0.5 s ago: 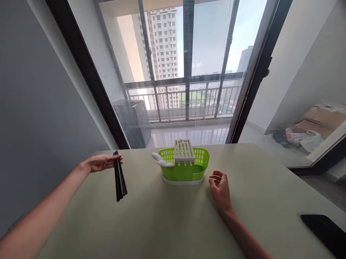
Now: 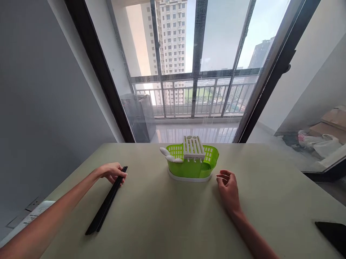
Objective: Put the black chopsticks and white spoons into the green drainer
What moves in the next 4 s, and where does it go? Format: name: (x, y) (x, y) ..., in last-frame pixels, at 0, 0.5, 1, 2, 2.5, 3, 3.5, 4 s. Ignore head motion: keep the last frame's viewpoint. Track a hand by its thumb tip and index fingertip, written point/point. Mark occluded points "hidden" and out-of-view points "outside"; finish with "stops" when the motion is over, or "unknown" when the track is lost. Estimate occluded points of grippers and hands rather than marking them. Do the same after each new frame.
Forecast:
bunch of white spoons: (171, 157) (171, 157) (171, 157) (174, 158) (163, 150) (132, 152) (127, 187) (126, 198)
left hand: (129, 179)/(124, 177) (127, 182)/(119, 176) (152, 143)/(152, 142) (182, 163)/(180, 158) (168, 145)/(163, 144) (133, 143)/(126, 153) (138, 170)/(125, 177) (141, 176)/(129, 180)

